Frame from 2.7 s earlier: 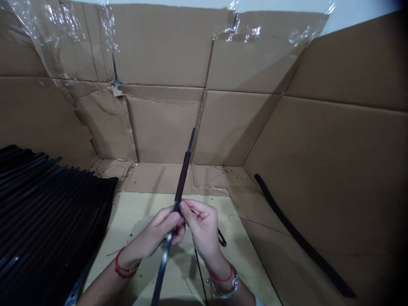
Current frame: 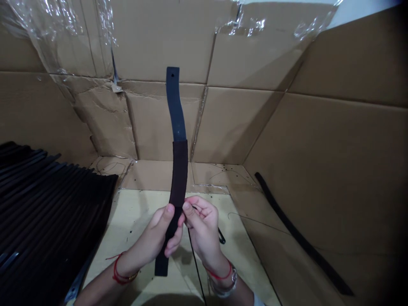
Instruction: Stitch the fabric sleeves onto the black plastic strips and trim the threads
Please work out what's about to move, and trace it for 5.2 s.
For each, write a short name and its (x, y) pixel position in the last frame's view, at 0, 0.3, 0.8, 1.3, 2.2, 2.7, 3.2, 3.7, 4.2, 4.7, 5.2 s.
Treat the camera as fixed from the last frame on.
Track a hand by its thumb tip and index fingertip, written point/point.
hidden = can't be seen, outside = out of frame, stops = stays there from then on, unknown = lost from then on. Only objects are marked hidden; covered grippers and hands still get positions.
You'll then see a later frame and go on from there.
black strip with brown wrapping: (179, 178) (171, 174) (179, 175) (176, 175) (173, 180) (164, 169) (179, 207) (177, 221) (177, 219) stops
black thread snips: (221, 235) (221, 235) (221, 235) (221, 235) (221, 235) (221, 235) (221, 235) (210, 230) (203, 242) (188, 254) (187, 254)
thin dark cord: (194, 257) (194, 257) (196, 258) (194, 259) (193, 255) (195, 244) (197, 282) (194, 289) (193, 289) (198, 303) (198, 303)
left hand: (171, 201)/(180, 223) (166, 196)/(175, 218) (174, 199)/(183, 219) (168, 197)/(178, 218) (171, 198)/(173, 200) (164, 193)/(163, 195) (181, 223)/(181, 226) (183, 234)/(179, 236) (182, 234)/(179, 236) stops
right hand: (182, 200)/(181, 205) (178, 199)/(175, 202) (185, 197)/(184, 203) (182, 199)/(178, 203) (176, 200)/(176, 206) (184, 213)/(185, 217) (187, 237)/(188, 247) (203, 234)/(204, 226) (199, 228)/(201, 235) (187, 241)/(185, 260) (187, 241)/(184, 260)

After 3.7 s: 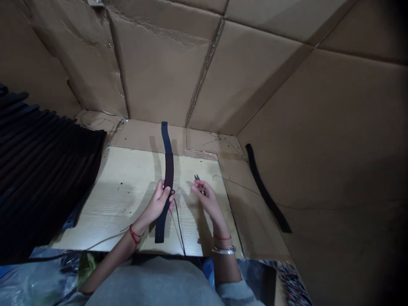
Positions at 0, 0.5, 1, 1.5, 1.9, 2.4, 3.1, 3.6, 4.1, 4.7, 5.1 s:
black thread snips: (199, 184) (191, 193) (176, 200) (175, 200) (174, 198) (173, 200) (173, 203) (173, 202) (173, 201) (199, 194) (201, 198)
thin dark cord: (178, 224) (175, 220) (179, 223) (178, 223) (177, 221) (176, 222) (174, 224) (172, 221) (171, 218) (174, 216) (182, 222)
right hand: (191, 188)/(193, 182) (188, 183)/(190, 189) (177, 192)/(173, 205) (176, 191)/(172, 205) (175, 192)/(171, 206) (174, 194)/(173, 209) (175, 194)/(172, 210) (174, 193)/(170, 208) (174, 193)/(172, 209) (194, 197)/(196, 192) (244, 198)/(244, 196)

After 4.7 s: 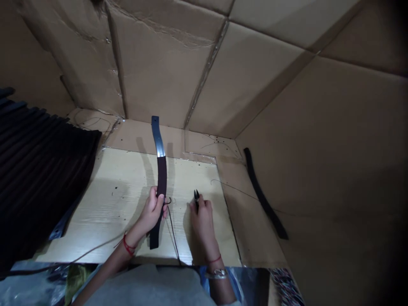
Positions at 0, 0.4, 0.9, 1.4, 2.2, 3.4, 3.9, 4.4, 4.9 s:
black strip with brown wrapping: (162, 178) (162, 180) (164, 183) (162, 179) (144, 163) (176, 172) (192, 140) (182, 132) (166, 122)
bare black curved strip: (261, 197) (261, 197) (260, 197) (229, 191) (181, 181) (188, 166) stops
black thread snips: (197, 201) (200, 205) (200, 205) (200, 205) (200, 205) (199, 204) (224, 184) (207, 164) (191, 167)
left hand: (164, 193)/(162, 195) (166, 194)/(162, 196) (167, 195)/(163, 197) (168, 187)/(164, 190) (150, 175)/(146, 176) (172, 204)/(171, 207) (187, 180)/(187, 178) (173, 159)/(176, 160) (163, 154)/(166, 154)
right hand: (192, 202)/(194, 197) (242, 204)/(242, 201) (265, 209)/(263, 208) unknown

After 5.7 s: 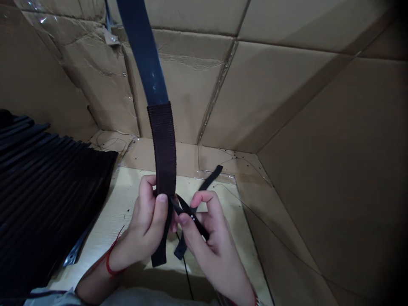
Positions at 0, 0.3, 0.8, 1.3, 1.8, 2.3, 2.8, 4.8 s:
black strip with brown wrapping: (164, 153) (167, 154) (166, 154) (167, 155) (167, 155) (166, 158) (185, 163) (173, 166)
black thread snips: (191, 216) (192, 218) (192, 217) (192, 217) (192, 217) (193, 220) (198, 219) (189, 225)
left hand: (164, 194)/(167, 190) (165, 194)/(166, 189) (165, 194)/(167, 190) (165, 194)/(166, 189) (166, 194)/(168, 189) (165, 200)/(169, 196) (179, 200)/(183, 200) (155, 200)/(172, 193)
right hand: (183, 214)/(189, 210) (183, 213)/(191, 213) (184, 213)/(192, 213) (184, 214)/(192, 214) (183, 213)/(191, 213) (185, 211)/(203, 215) (187, 211)/(203, 219) (180, 219)/(194, 226)

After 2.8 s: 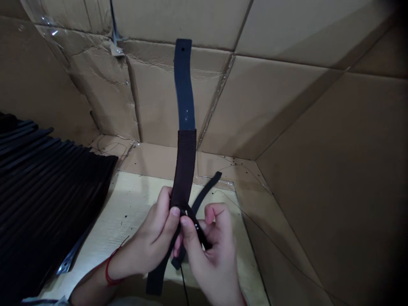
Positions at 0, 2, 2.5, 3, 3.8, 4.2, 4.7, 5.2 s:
black strip with brown wrapping: (185, 170) (172, 173) (189, 181) (184, 181) (196, 180) (173, 172) (177, 171) (181, 176)
black thread snips: (196, 226) (186, 239) (194, 233) (191, 240) (224, 234) (185, 243) (187, 239) (193, 246)
left hand: (179, 207)/(182, 207) (155, 206)/(171, 200) (175, 220)/(183, 214) (159, 212)/(173, 205) (180, 219)/(185, 215) (151, 196)/(176, 189) (159, 204)/(174, 190) (159, 209)/(171, 195)
right hand: (186, 218)/(201, 226) (179, 226)/(193, 234) (185, 221)/(197, 229) (183, 233)/(192, 238) (189, 212)/(195, 217) (191, 218)/(191, 197) (182, 221)/(192, 215) (187, 228)/(195, 231)

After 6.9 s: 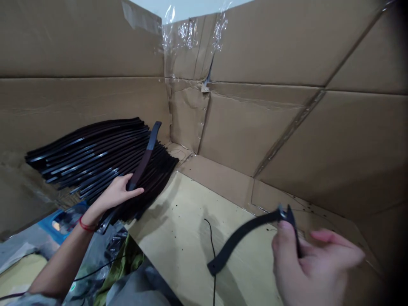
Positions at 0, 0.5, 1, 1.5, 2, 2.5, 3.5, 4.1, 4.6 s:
black strip with brown wrapping: (139, 173) (152, 183) hidden hidden hidden hidden hidden hidden hidden
bare black curved strip: (237, 236) (237, 236) (237, 236) (237, 236) (237, 236) (232, 238) (204, 180) (237, 216) (230, 220)
black thread snips: hidden hidden (342, 285) outside outside outside outside outside hidden
thin dark cord: (214, 257) (214, 257) (214, 257) (218, 275) (225, 295) outside (258, 232) (262, 229) (272, 252)
left hand: (143, 186)/(139, 185) (146, 191)/(145, 185) (177, 200)/(177, 193) (203, 223)/(201, 226) (225, 230)/(221, 234) (259, 231)/(253, 229) (225, 182)/(220, 186) (254, 206)/(254, 216) (245, 202)/(252, 228)

